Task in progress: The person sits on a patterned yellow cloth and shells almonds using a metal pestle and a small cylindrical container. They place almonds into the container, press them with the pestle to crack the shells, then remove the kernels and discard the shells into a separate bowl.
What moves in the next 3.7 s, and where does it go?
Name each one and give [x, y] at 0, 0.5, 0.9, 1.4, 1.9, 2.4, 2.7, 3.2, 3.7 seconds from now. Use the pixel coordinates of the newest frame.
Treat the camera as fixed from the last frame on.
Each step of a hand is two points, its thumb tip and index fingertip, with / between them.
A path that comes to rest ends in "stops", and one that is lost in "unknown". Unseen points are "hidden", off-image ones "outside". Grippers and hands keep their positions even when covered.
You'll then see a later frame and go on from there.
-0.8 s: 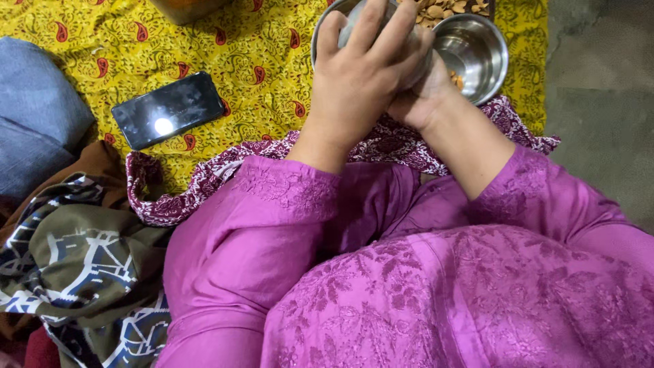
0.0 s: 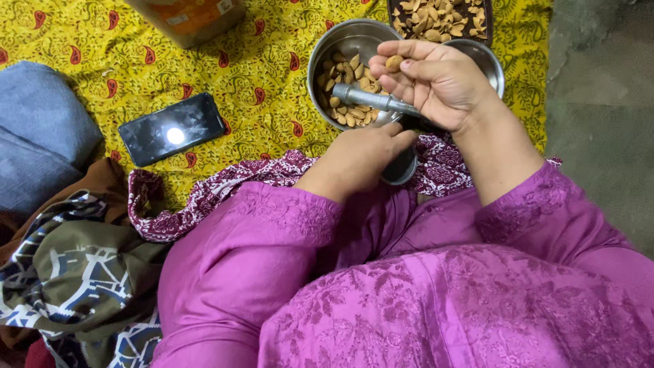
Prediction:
almond in its shell: [393, 63] [385, 69] [379, 80] [377, 78] [373, 74] [379, 66] [372, 70] [371, 68] [382, 71]
left hand: [382, 172]/[411, 140] [360, 136]/[359, 135] [355, 126]/[360, 120] [372, 83]/[370, 75] [367, 76]/[366, 70] [371, 75]/[371, 62] [361, 72]/[364, 69] [356, 65]/[360, 61] [368, 73]/[368, 61]
right hand: [403, 63]/[384, 50] [389, 73]/[383, 60] [387, 82]/[379, 71] [379, 78]/[379, 71] [381, 74]/[380, 68] [387, 67]/[383, 58] [384, 71]/[380, 62] [398, 69]/[381, 64] [398, 64]/[378, 68]

